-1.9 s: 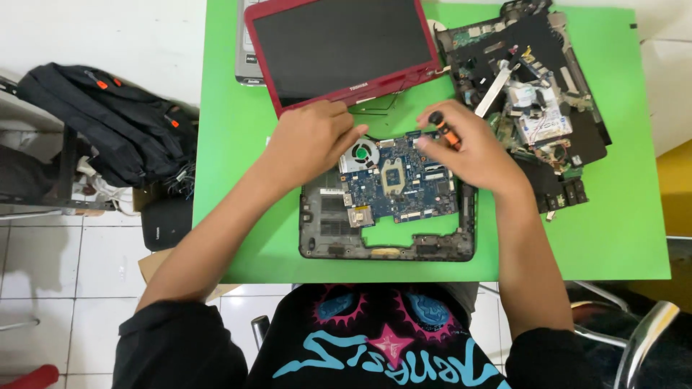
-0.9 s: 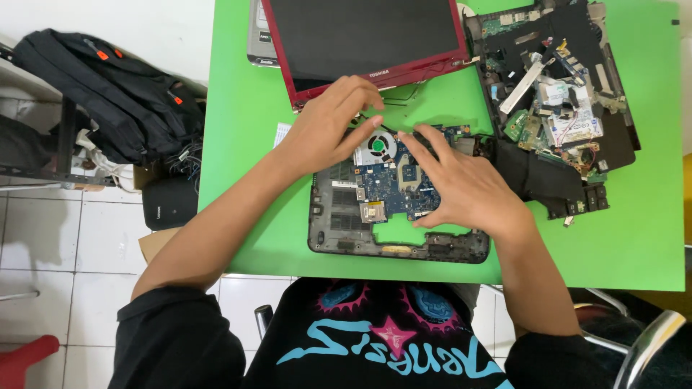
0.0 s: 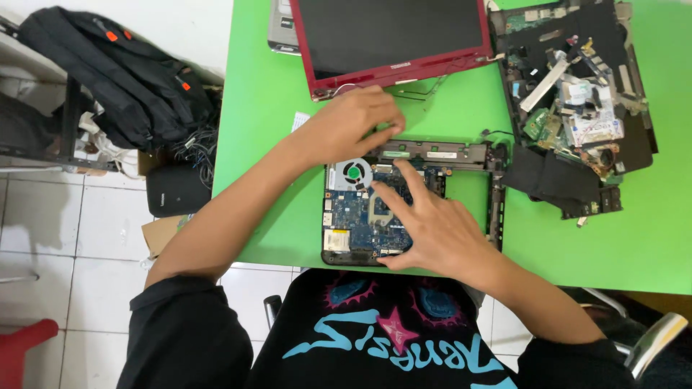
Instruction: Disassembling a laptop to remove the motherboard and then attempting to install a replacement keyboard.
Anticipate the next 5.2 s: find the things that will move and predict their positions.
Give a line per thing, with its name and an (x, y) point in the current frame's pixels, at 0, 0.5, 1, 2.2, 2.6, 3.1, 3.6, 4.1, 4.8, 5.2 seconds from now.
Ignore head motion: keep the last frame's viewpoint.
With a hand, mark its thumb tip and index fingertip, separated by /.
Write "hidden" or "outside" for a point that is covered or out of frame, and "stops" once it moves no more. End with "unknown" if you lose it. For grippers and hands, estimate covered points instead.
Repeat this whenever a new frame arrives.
blue motherboard with fan: (383, 207) (471, 142) (556, 41) (563, 81) (565, 74) stops
orange and black screwdriver: hidden (503, 141) (578, 39) (632, 73) (533, 95) (465, 118) (367, 111) (366, 104) (317, 154) (312, 161)
thin white ribbon cable with blue ends: hidden hidden hidden hidden hidden (328, 141) (328, 141) (330, 125) hidden hidden
left hand: (400, 131)/(399, 131) (398, 97)/(397, 104) (404, 163)/(397, 148) (414, 151)/(418, 130) (346, 112)/(349, 92) (343, 66)/(333, 70) (337, 63)/(333, 61) (337, 64)/(339, 60) (345, 49)/(357, 48) (354, 53)/(359, 49)
right hand: (379, 267)/(376, 184) (469, 214)/(481, 112) (505, 90)/(570, 5) (587, 66)/(621, 43) (508, 93)/(523, 67) (446, 127)/(450, 106) (357, 122)/(346, 109) (358, 119)/(380, 114) (316, 151)/(325, 149) (313, 159)/(310, 151)

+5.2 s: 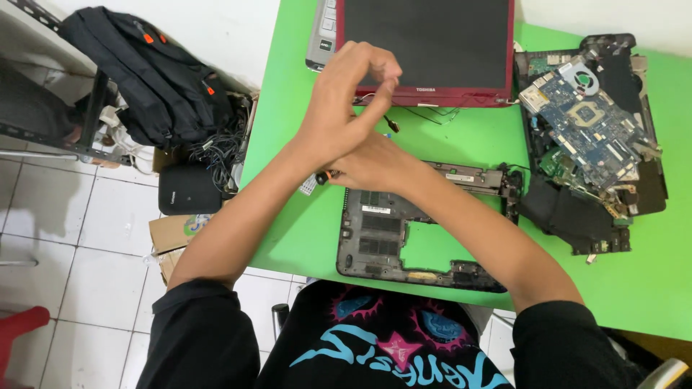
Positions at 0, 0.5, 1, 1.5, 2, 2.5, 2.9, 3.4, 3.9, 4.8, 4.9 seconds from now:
orange and black screwdriver: (330, 176) (485, 174) (553, 179) (519, 166) (503, 170) (509, 168) (531, 156) (498, 166) (496, 165) (507, 167) (501, 169)
left hand: (388, 84)/(393, 81) (430, 142)/(440, 132) (467, 172)/(475, 159) (458, 173)/(467, 172) (458, 172)/(465, 170) (455, 174)/(475, 169) (395, 137)/(393, 132) (439, 186)/(435, 181) (440, 185)/(437, 181) (455, 177)/(461, 175) (457, 179)/(466, 176)
right hand: (331, 174)/(329, 167) (461, 156)/(459, 155) (519, 158)/(518, 155) (528, 157)/(500, 152) (518, 164)/(493, 155) (533, 159)/(502, 152) (565, 136)/(531, 137) (506, 148)/(490, 154) (506, 148)/(489, 155) (529, 147)/(499, 154) (523, 149)/(493, 156)

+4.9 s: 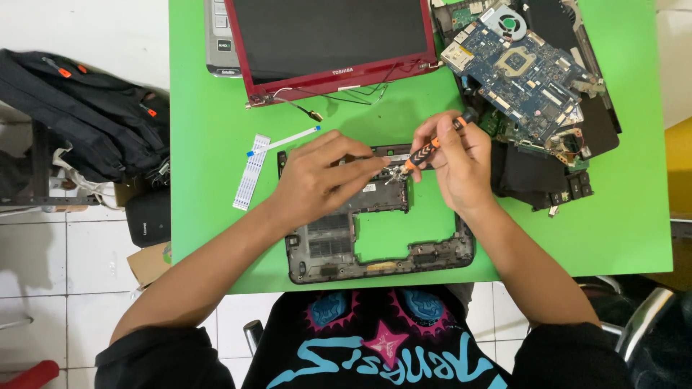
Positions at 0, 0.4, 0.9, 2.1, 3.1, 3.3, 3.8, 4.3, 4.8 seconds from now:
orange and black screwdriver: (430, 147) (422, 154) (425, 153) (438, 142) (440, 144) (438, 142) (437, 141) (448, 139) (518, 133)
black laptop bottom case: (377, 212) (377, 212) (377, 212) (377, 212) (377, 212) (377, 212) (377, 212) (379, 216) (352, 205)
left hand: (379, 170)/(387, 165) (381, 181)/(391, 181) (378, 176)/(399, 173) (303, 135)/(300, 131) (265, 134)/(265, 136) (263, 137)/(265, 141) (263, 149)/(258, 149) (340, 201)/(341, 144) (334, 160)/(303, 144)
right hand: (446, 122)/(421, 134) (434, 130)/(412, 145) (437, 130)/(413, 144) (454, 110)/(430, 130) (458, 109)/(435, 128) (455, 110)/(431, 128) (453, 109)/(431, 128) (469, 107)/(444, 123) (569, 95)/(526, 111)

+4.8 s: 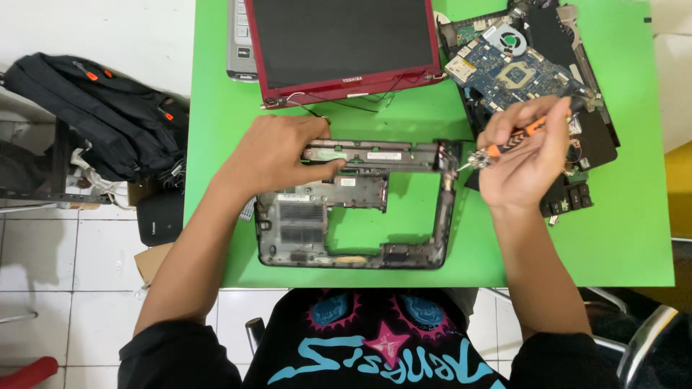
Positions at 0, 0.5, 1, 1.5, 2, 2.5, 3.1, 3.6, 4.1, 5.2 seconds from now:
orange and black screwdriver: (515, 139) (486, 136) (445, 145) (421, 242) (474, 284) (439, 238) (420, 225) (420, 213) (421, 206) (426, 200)
black laptop bottom case: (357, 203) (363, 193) (362, 194) (386, 131) (503, 73) (527, 77) (538, 69) (544, 78) (540, 66) (540, 66)
red-framed Toshiba laptop screen: (344, 38) (344, 38) (344, 38) (344, 38) (344, 38) (344, 38) (344, 38) (344, 38) (344, 38) (354, 49)
left hand: (341, 162)/(312, 146) (332, 128)/(326, 123) (361, 189)/(365, 140) (338, 125)/(326, 103) (443, 36)/(446, 38) (479, 101)/(469, 70) (507, 70)/(452, 41) (485, 59)/(452, 30) (381, 120)/(396, 90) (333, 87)/(360, 69)
right hand: (562, 104)/(522, 119) (521, 99)/(487, 114) (427, 138)/(417, 149) (413, 257)/(397, 278) (476, 308)/(437, 317) (431, 253)/(408, 268) (408, 238)/(390, 251) (404, 217)/(387, 234) (402, 202)/(384, 219) (398, 184)/(390, 205)

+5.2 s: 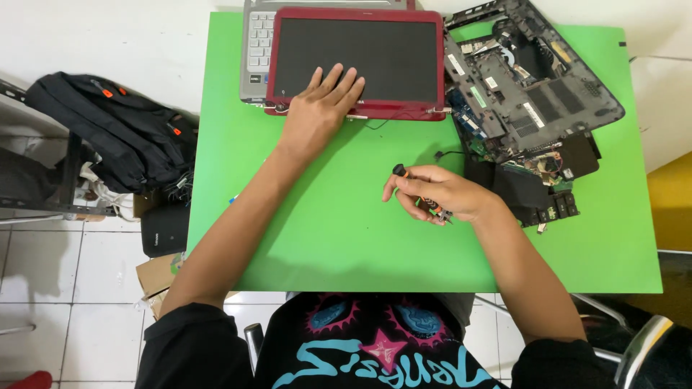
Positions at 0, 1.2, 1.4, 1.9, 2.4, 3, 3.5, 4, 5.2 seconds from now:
orange and black screwdriver: (422, 197) (506, 148) (535, 130) (449, 144) (434, 147) (431, 154) (440, 158) (484, 159) (453, 154)
red-framed Toshiba laptop screen: (356, 63) (374, 100) (392, 176) (331, 161) (344, 168) (350, 173) (350, 173) (350, 173) (358, 87)
left hand: (336, 97)/(361, 81) (317, 176)/(318, 163) (366, 224)/(378, 197) (324, 209)/(340, 194) (349, 217)/(360, 197) (334, 170)/(338, 147) (347, 180)/(352, 143) (365, 255)/(371, 232) (292, 91)/(306, 83)
right hand: (395, 182)/(388, 203) (511, 112)/(488, 113) (533, 99)/(509, 102) (434, 142)/(421, 127) (419, 150)/(413, 132) (414, 150)/(409, 148) (429, 128)/(415, 138) (495, 149)/(463, 148) (445, 134)/(429, 145)

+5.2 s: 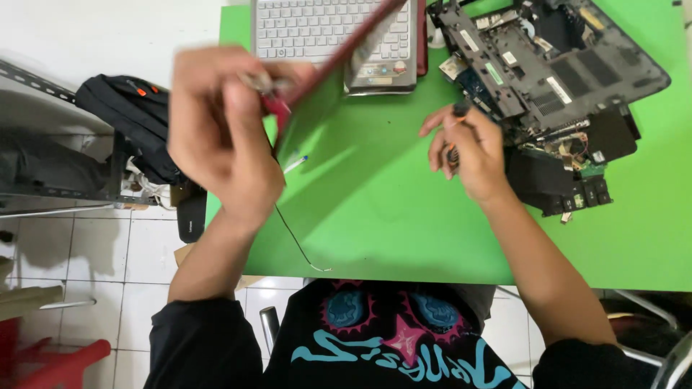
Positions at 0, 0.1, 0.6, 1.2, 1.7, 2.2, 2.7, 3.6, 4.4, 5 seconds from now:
orange and black screwdriver: (455, 140) (441, 144) (405, 168) (396, 173) (397, 186) (403, 183) (405, 172) (453, 138) (428, 149) (439, 180)
red-framed Toshiba laptop screen: (330, 76) (320, 81) (443, 45) (575, 6) (512, 24) (507, 27) stops
silver keyboard and palmrest: (333, 35) (333, 35) (333, 35) (333, 35) (333, 35) (333, 35) (324, 31) outside (298, 150) (321, 167)
left hand: (231, 85)/(258, 75) (191, 47)/(220, 38) unknown
right hand: (446, 119)/(430, 131) (432, 127)/(417, 139) (391, 171)/(386, 181) (376, 176)/(380, 191) (379, 194)/(388, 208) (389, 193)/(387, 201) (387, 179)/(379, 189) (450, 120)/(463, 76) (425, 132)/(417, 129) (430, 171)/(453, 134)

